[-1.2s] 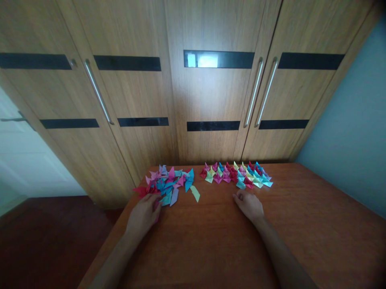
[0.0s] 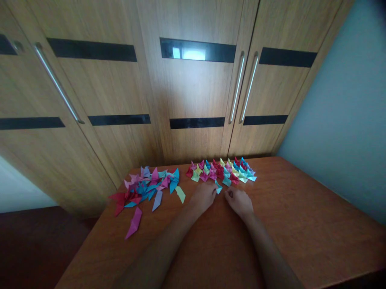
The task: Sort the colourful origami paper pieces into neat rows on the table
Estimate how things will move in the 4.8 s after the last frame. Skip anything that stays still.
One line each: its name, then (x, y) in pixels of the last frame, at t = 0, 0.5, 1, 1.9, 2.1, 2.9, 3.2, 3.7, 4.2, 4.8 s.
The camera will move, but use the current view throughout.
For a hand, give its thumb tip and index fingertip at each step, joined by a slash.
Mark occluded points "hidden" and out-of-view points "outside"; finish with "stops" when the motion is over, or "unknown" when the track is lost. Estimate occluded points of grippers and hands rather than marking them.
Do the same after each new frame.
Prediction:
small light-blue origami crane: (218, 188) (219, 183) stops
small magenta origami crane: (165, 181) (165, 181) (165, 181) (165, 181) (165, 181) (164, 180) (163, 179) (206, 205) (210, 207) (212, 188)
left hand: (215, 191)/(218, 194) (218, 187)/(220, 190) (221, 186)/(222, 188) (195, 193)/(197, 195) (170, 189)/(173, 186) (166, 184)/(173, 175) (166, 183)/(166, 173) (205, 208)/(204, 204) (206, 211)/(210, 208) (212, 191)/(213, 192)
right hand: (227, 192)/(228, 196) (227, 192)/(228, 196) (227, 192)/(228, 196) (225, 191)/(226, 195) (217, 197)/(219, 202) (217, 197)/(218, 202) (216, 197)/(217, 202) (209, 198)/(207, 198) (210, 197)/(211, 202) (221, 191)/(221, 195)

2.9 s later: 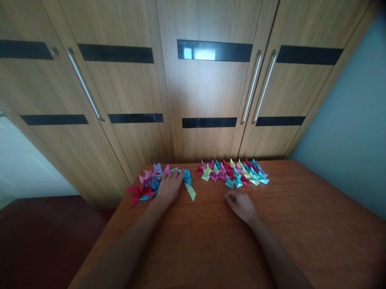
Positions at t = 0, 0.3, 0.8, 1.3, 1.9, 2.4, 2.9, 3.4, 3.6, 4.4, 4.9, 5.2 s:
small magenta origami crane: (176, 176) (175, 175) (217, 203) (221, 206) (222, 187) (224, 183) stops
small pink origami crane: (174, 183) (174, 183) (174, 183) (174, 183) (174, 183) (174, 183) (174, 183) (176, 183) (176, 183) (176, 184) (214, 206) (217, 207)
left hand: (178, 181)/(185, 172) (179, 179)/(178, 170) (217, 206)/(216, 202) (217, 209)/(222, 206) (223, 190)/(224, 191) (227, 185)/(227, 187) (221, 188)/(223, 186) (178, 184)/(179, 182) (173, 186)/(175, 182) (174, 184)/(174, 181) (209, 204)/(211, 205) (213, 211)/(216, 211)
right hand: (227, 197)/(229, 202) (227, 197)/(228, 201) (220, 196)/(218, 196) (222, 196)/(222, 201) (232, 191)/(231, 195) (232, 192)/(231, 195) (232, 193)/(231, 196) (228, 197)/(227, 200) (228, 197)/(227, 200) (228, 197)/(227, 201) (219, 197)/(216, 198) (221, 197)/(222, 202)

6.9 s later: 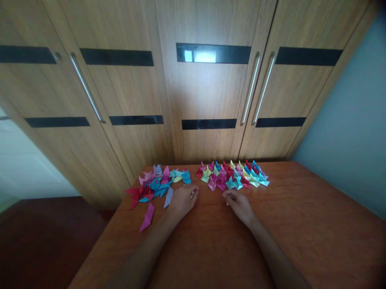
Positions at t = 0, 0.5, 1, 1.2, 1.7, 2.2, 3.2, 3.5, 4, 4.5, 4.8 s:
small red origami crane: (149, 195) (149, 195) (147, 193) (149, 195) (182, 192) (204, 186) stops
large blue origami crane: (157, 186) (157, 186) (157, 186) (157, 186) (157, 186) (157, 186) (157, 186) (157, 186) (158, 187) (187, 190) (209, 197)
left hand: (195, 193)/(199, 192) (147, 193)/(148, 189) (154, 200)/(156, 198) (151, 200)/(154, 200) (177, 200)/(182, 199) (202, 187)/(205, 191) (161, 187)/(162, 181) (154, 182)/(151, 178) (155, 181)/(152, 180) (181, 192)/(182, 193) (207, 204)/(209, 205)
right hand: (225, 195)/(223, 198) (219, 203)/(217, 206) (220, 203)/(218, 206) (219, 203)/(217, 206) (220, 203)/(218, 206) (222, 202)/(219, 205) (222, 202)/(219, 206) (221, 203)/(219, 205) (221, 204)/(219, 206) (220, 199)/(213, 202) (213, 204)/(211, 204)

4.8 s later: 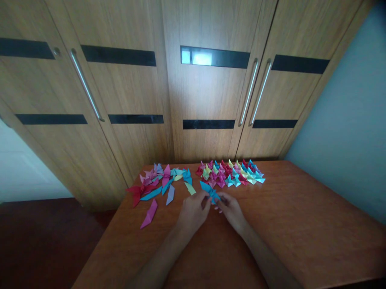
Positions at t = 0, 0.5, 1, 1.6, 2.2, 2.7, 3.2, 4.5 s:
large blue origami crane: (211, 193) (211, 206) (211, 200) (211, 193) (213, 193) (213, 191) stops
left hand: (210, 200)/(211, 200) (209, 205)/(209, 207) (204, 199)/(205, 205) (201, 192)/(202, 191) (212, 195)/(213, 190) (211, 191)/(213, 190) (212, 190)/(214, 189) (184, 175)/(182, 171)
right hand: (215, 199)/(213, 200) (213, 204)/(214, 209) (222, 198)/(222, 203) (225, 190)/(226, 199) (223, 191)/(223, 197) (233, 193)/(232, 198) stops

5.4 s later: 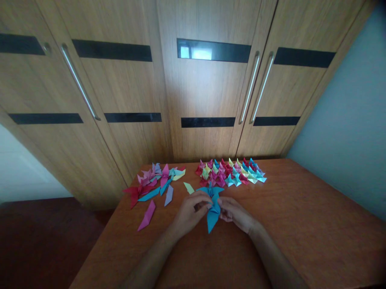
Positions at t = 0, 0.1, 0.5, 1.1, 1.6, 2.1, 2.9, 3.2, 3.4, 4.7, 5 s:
large blue origami crane: (214, 210) (215, 212) (215, 202) (213, 207) (211, 199) (210, 199) (231, 191) stops
left hand: (212, 205)/(215, 207) (211, 206)/(215, 207) (210, 203)/(210, 207) (213, 208)/(212, 213) (203, 199)/(203, 205) (206, 201)/(204, 207) (208, 206)/(208, 211) (209, 207)/(208, 211) (209, 207)/(208, 211) (199, 201)/(202, 203) (162, 190)/(164, 187)
right hand: (220, 199)/(217, 210) (216, 204)/(217, 213) (219, 196)/(221, 204) (219, 200)/(220, 205) (224, 194)/(225, 201) (216, 209)/(215, 210) (235, 195)/(238, 197) (232, 192)/(235, 194) (231, 191)/(234, 194) (212, 200)/(213, 206) (209, 206)/(210, 212)

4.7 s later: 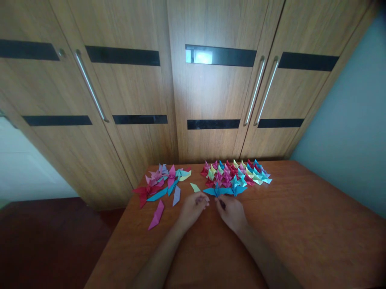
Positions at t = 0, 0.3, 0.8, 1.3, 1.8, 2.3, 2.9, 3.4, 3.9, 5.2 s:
large red origami crane: (147, 190) (147, 190) (145, 191) (172, 193) (211, 197) (211, 209) (215, 209) (214, 201) (212, 201) (251, 192)
left hand: (207, 200)/(209, 202) (171, 190)/(172, 187) (143, 187)/(139, 187) unknown
right hand: (218, 200)/(219, 205) (215, 205)/(217, 211) (215, 205)/(217, 211) (215, 205)/(217, 212) (218, 204)/(214, 200) (216, 211)/(214, 215) (225, 206)/(225, 211) (228, 196)/(229, 204) (221, 203)/(220, 202) (258, 194)/(257, 194)

